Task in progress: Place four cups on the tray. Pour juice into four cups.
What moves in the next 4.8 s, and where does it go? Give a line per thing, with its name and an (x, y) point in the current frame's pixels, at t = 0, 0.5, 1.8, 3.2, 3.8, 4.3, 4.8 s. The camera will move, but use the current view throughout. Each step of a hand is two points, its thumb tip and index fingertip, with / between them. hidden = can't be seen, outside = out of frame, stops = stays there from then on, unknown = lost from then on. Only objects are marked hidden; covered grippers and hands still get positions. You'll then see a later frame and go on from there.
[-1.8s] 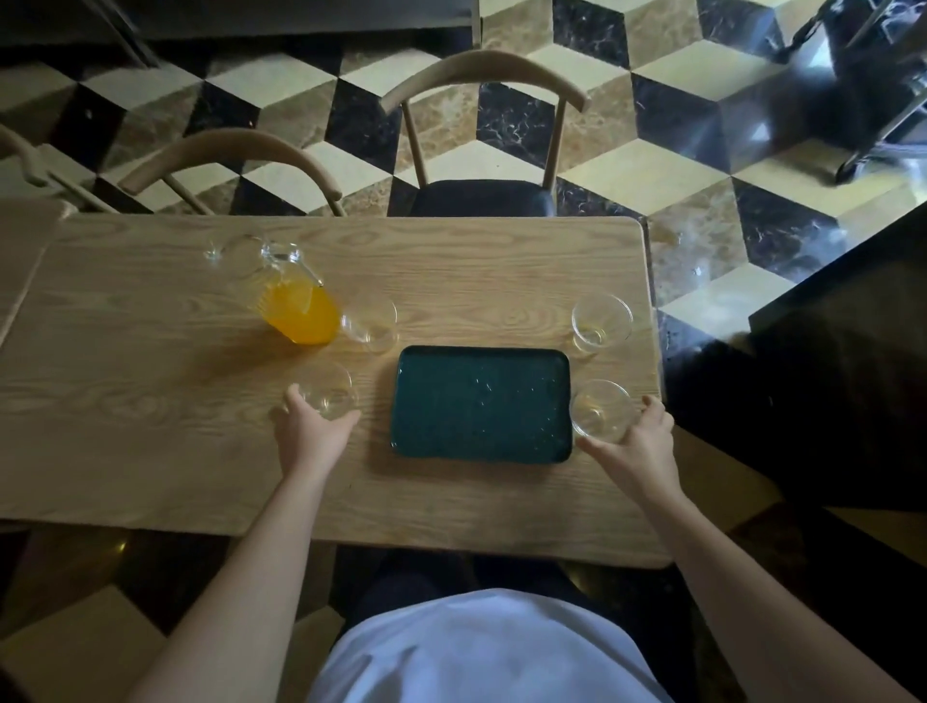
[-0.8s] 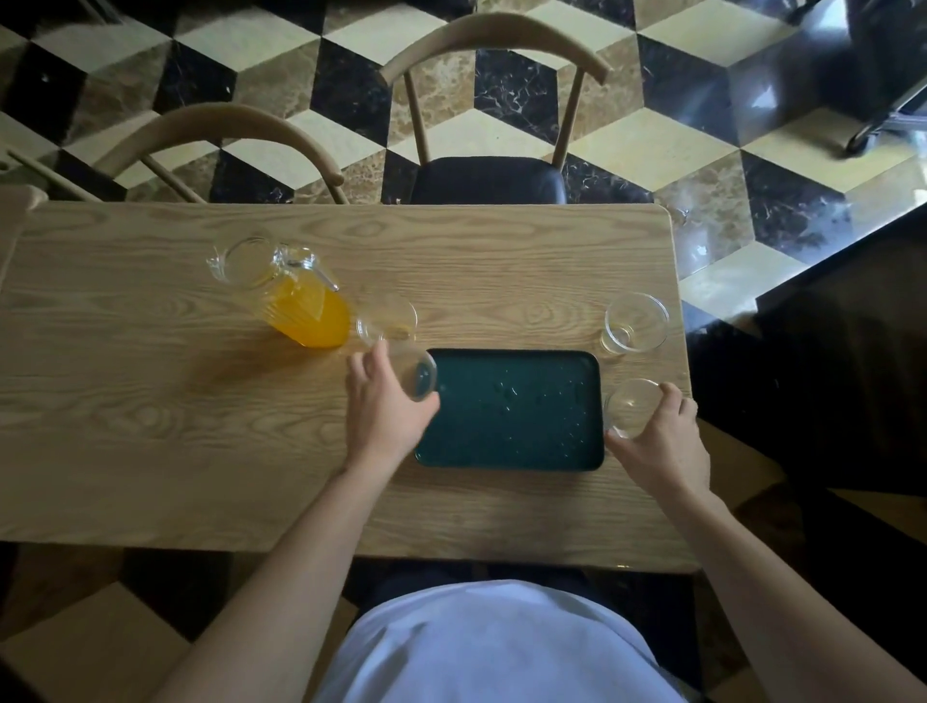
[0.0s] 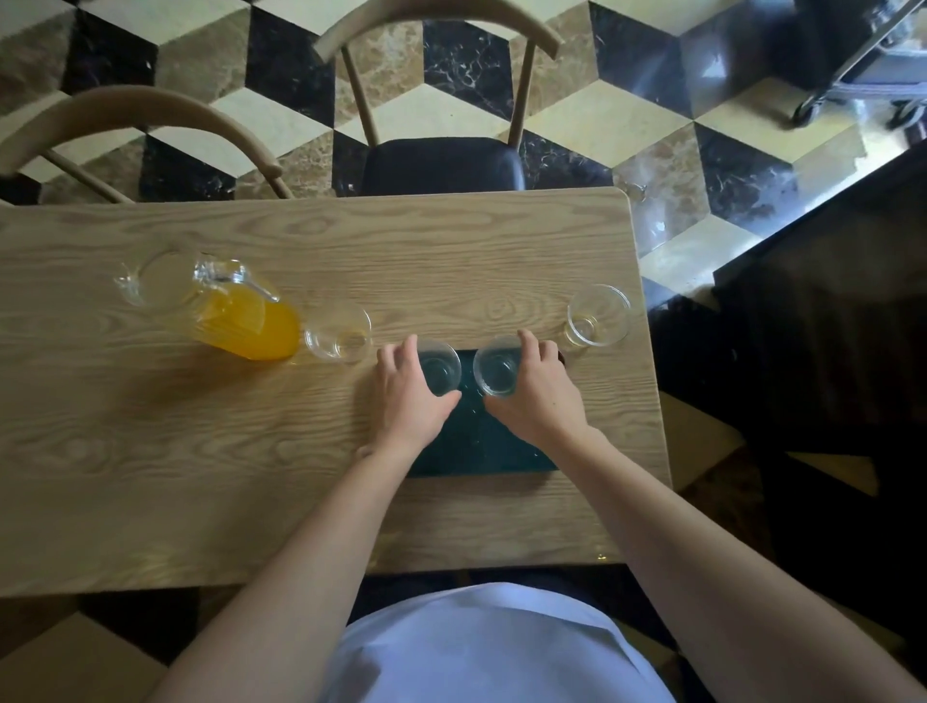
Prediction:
clear plastic cup: (338, 333) (338, 333) (342, 338) (448, 441) (438, 448) stops
clear plastic cup: (595, 317) (595, 317) (592, 321) (511, 443) (504, 446) (507, 454) (507, 454)
left hand: (459, 393)/(410, 337) (461, 381)/(404, 325) (376, 344)/(296, 325) (466, 472)/(421, 414) (434, 443)/(391, 410) (147, 394)/(197, 373) (99, 314)/(176, 296)
right hand: (488, 397)/(523, 332) (478, 385)/(512, 322) (568, 332)/(618, 283) (489, 475)/(514, 401) (476, 486)/(510, 400) (297, 347)/(307, 308) (238, 285)/(235, 273)

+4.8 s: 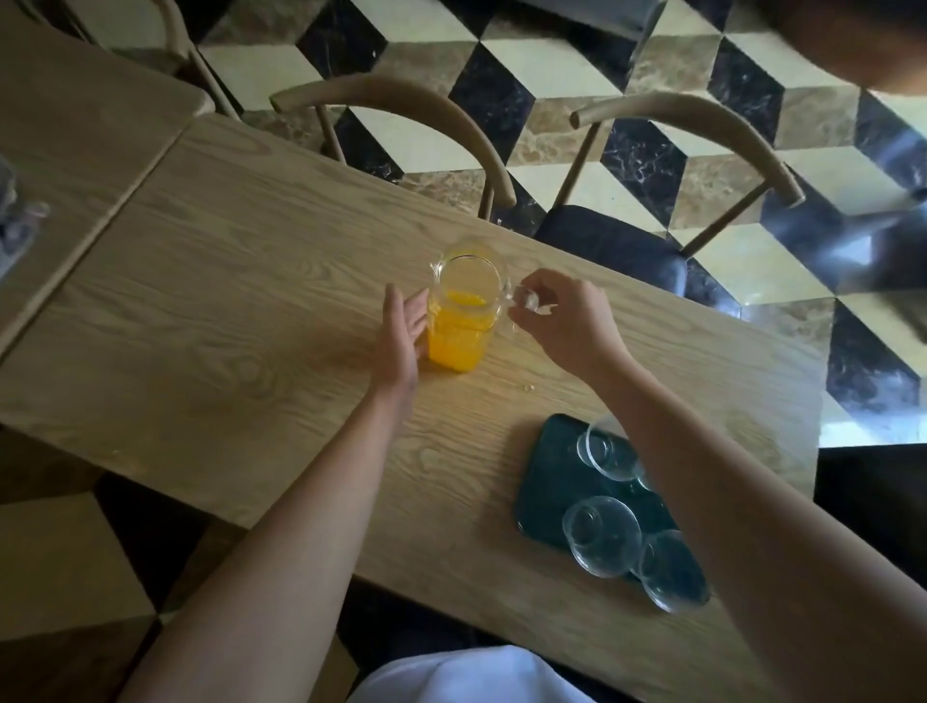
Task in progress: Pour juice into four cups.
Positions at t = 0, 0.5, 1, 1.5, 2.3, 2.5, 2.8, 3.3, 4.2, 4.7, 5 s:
glass pitcher: (465, 312) (496, 310) (770, 427) (926, 691) (794, 696) (797, 691) (791, 684) (782, 679) (790, 681) (787, 670) (785, 666)
left hand: (388, 285)/(425, 287) (400, 269)/(456, 268) (648, 375)/(684, 365) (805, 615)/(822, 579) (711, 657)/(739, 645) (705, 652)/(741, 645) (700, 643)/(738, 642) (690, 643)/(732, 637) (714, 663)/(758, 658) (716, 663)/(756, 653) (715, 660)/(757, 649)
right hand: (514, 311)/(517, 300) (529, 288)/(540, 282) (896, 418)/(891, 411) outside (840, 674)/(856, 694) (824, 661)/(844, 680) (806, 641)/(828, 660) (764, 616)/(802, 655) (765, 608)/(778, 621) (771, 603)/(735, 556) (760, 598)/(723, 558)

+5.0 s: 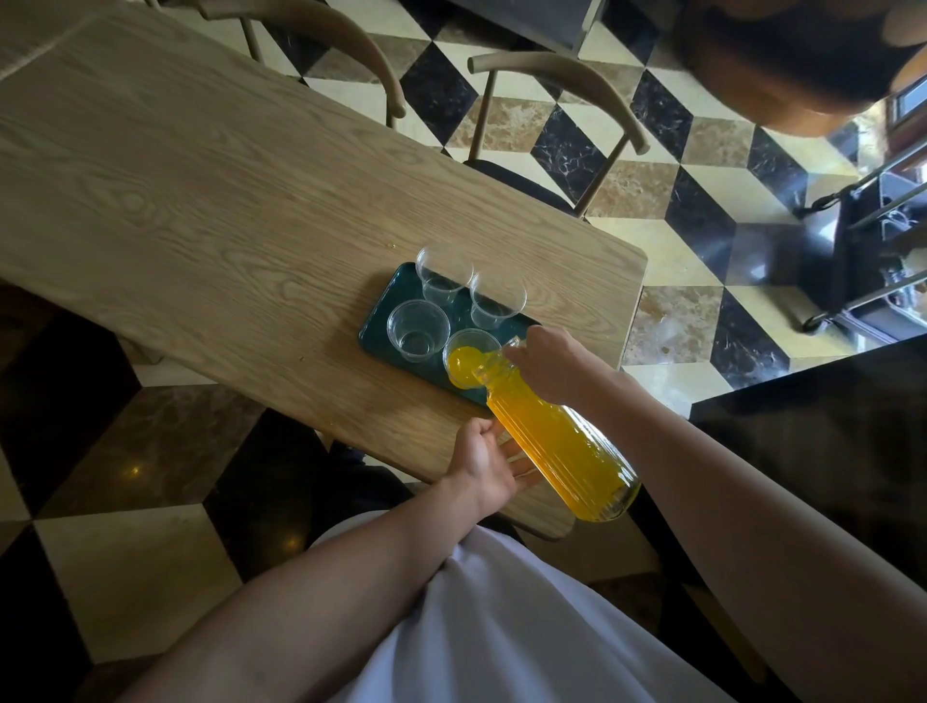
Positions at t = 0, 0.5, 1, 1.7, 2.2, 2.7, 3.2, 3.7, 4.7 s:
glass pitcher: (559, 441) (562, 435) (549, 419) (558, 356) (566, 356) (571, 355) (575, 356) stops
left hand: (497, 424)/(532, 416) (499, 420)/(531, 409) (487, 406)/(516, 392) (505, 349)/(521, 338) (512, 352)/(537, 343) (520, 355)/(547, 347) (524, 356)/(549, 347) (525, 355)/(551, 346) (522, 348)/(549, 340)
right hand: (521, 351)/(506, 335) (524, 339)/(504, 318) (515, 329)/(539, 351) (561, 279)/(572, 304) (547, 272)/(567, 296) (542, 272)/(563, 293) (537, 274)/(557, 292) (531, 277)/(554, 287) (529, 268)/(550, 281)

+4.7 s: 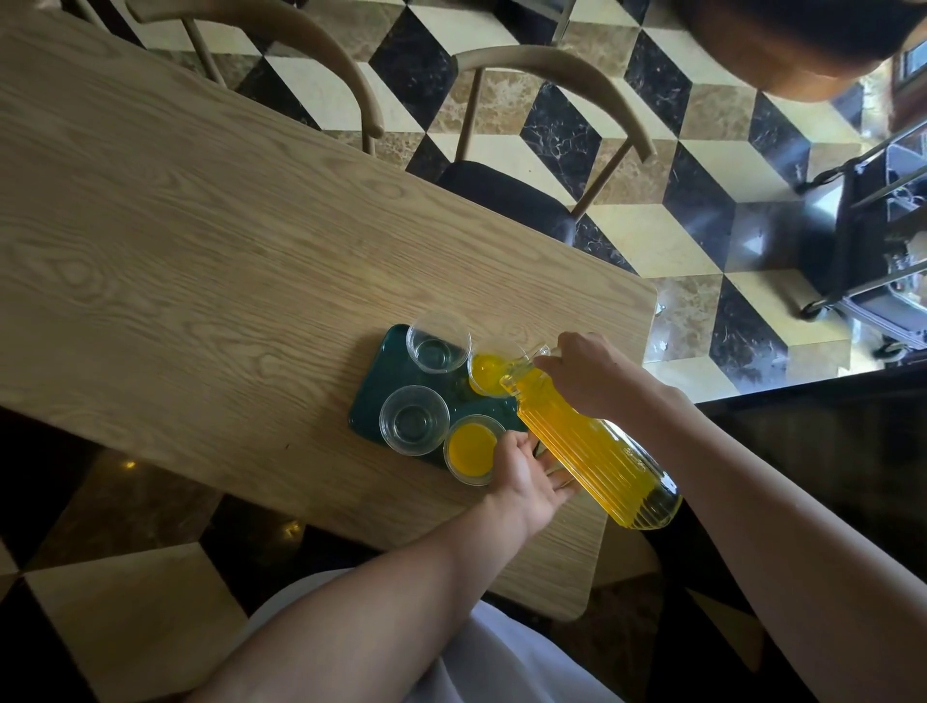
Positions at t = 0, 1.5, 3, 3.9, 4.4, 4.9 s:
glass pitcher: (594, 446) (574, 427) (528, 405) (538, 403) (535, 405) (532, 411)
left hand: (532, 436)/(560, 423) (518, 409)/(531, 400) (472, 399)/(499, 385) (485, 400)/(510, 387) (477, 401)/(482, 403) (471, 404)/(484, 399)
right hand: (538, 354)/(563, 374) (570, 335)/(587, 364) (473, 318)/(486, 332) (475, 313)/(493, 327) (469, 313)/(491, 329) (465, 314)/(482, 326)

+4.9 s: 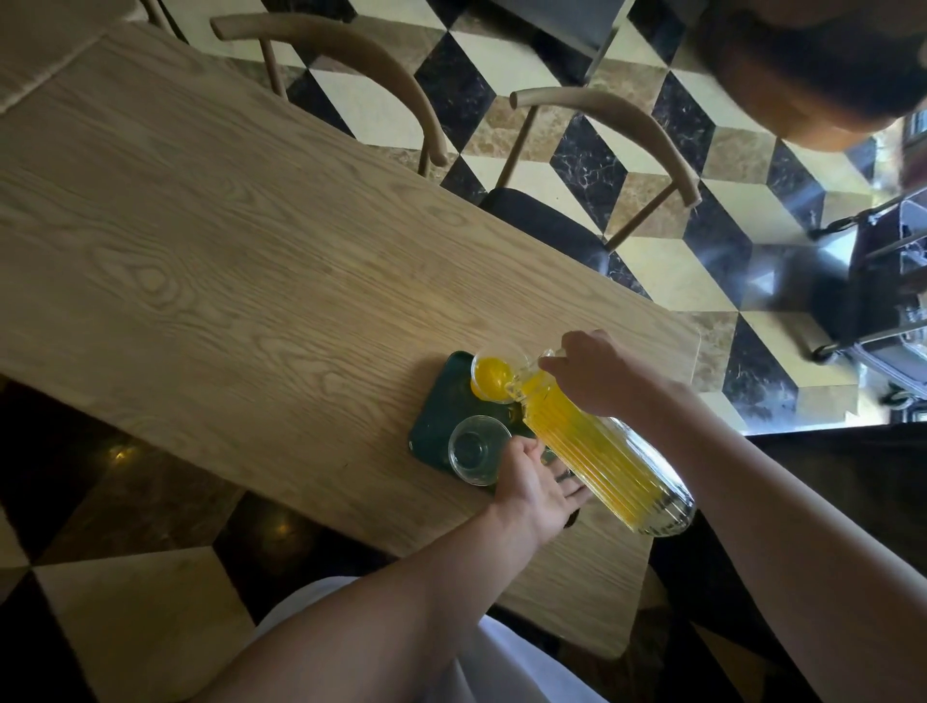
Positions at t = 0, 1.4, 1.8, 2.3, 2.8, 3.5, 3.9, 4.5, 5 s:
glass pitcher: (604, 452) (593, 444) (584, 464) (576, 538) (561, 551) (562, 546) (562, 543) (573, 530) (568, 509)
left hand: (543, 440)/(547, 434) (532, 433)/(523, 428) (521, 448)/(540, 431) (526, 519)/(546, 498) (521, 534)/(522, 513) (520, 534)/(514, 514) (521, 530)/(515, 512) (536, 532)/(544, 502) (549, 526)/(567, 500)
right hand: (545, 353)/(556, 365) (551, 346)/(571, 370) (578, 373)/(600, 403) (555, 447)/(574, 465) (525, 467)/(526, 467) (517, 458)/(514, 464) (513, 445)/(521, 458) (515, 438)/(521, 456) (509, 427)/(512, 440)

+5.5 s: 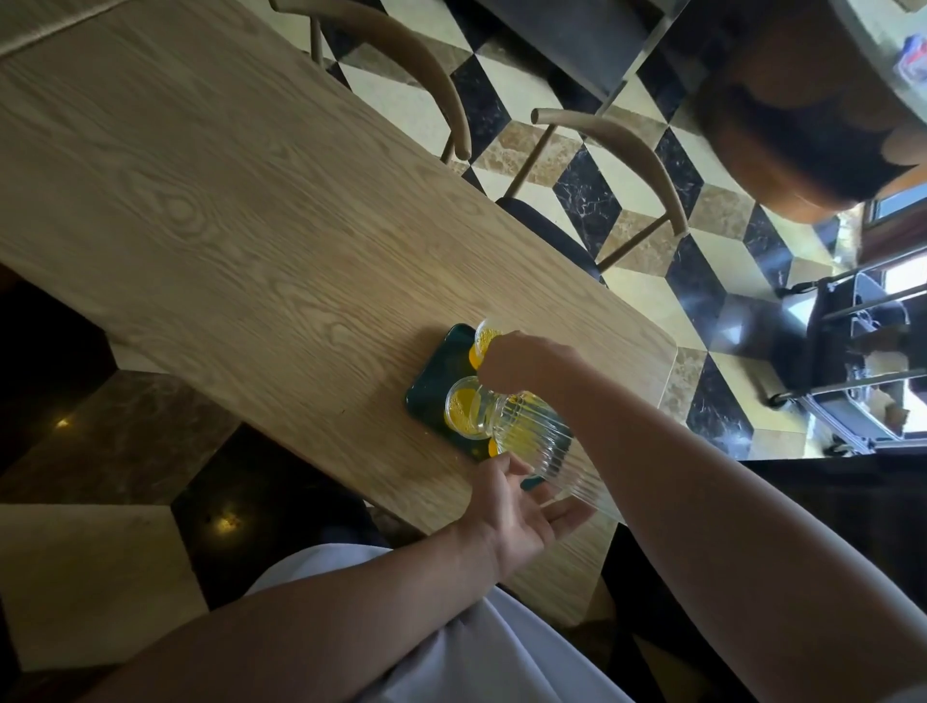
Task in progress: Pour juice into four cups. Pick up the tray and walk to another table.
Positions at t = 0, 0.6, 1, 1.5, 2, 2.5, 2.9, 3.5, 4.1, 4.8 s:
glass pitcher: (547, 446) (568, 436) (489, 268) (422, 208) (405, 219) (399, 210) stops
left hand: (540, 471)/(558, 461) (530, 433)/(543, 420) (463, 231)/(448, 248) (379, 197)/(401, 189) (393, 263)/(383, 201) (377, 246)/(378, 193) (377, 236)/(367, 205) (404, 368)/(407, 337) (432, 370)/(448, 325) (424, 369)/(445, 327)
right hand: (501, 371)/(507, 382) (580, 335)/(610, 360) (577, 191)/(563, 246) (465, 222)/(474, 227) (446, 203)/(452, 223) (440, 196)/(446, 214) (452, 192)/(441, 211) (608, 394)/(607, 387) (570, 454)/(580, 430) (564, 469)/(583, 426)

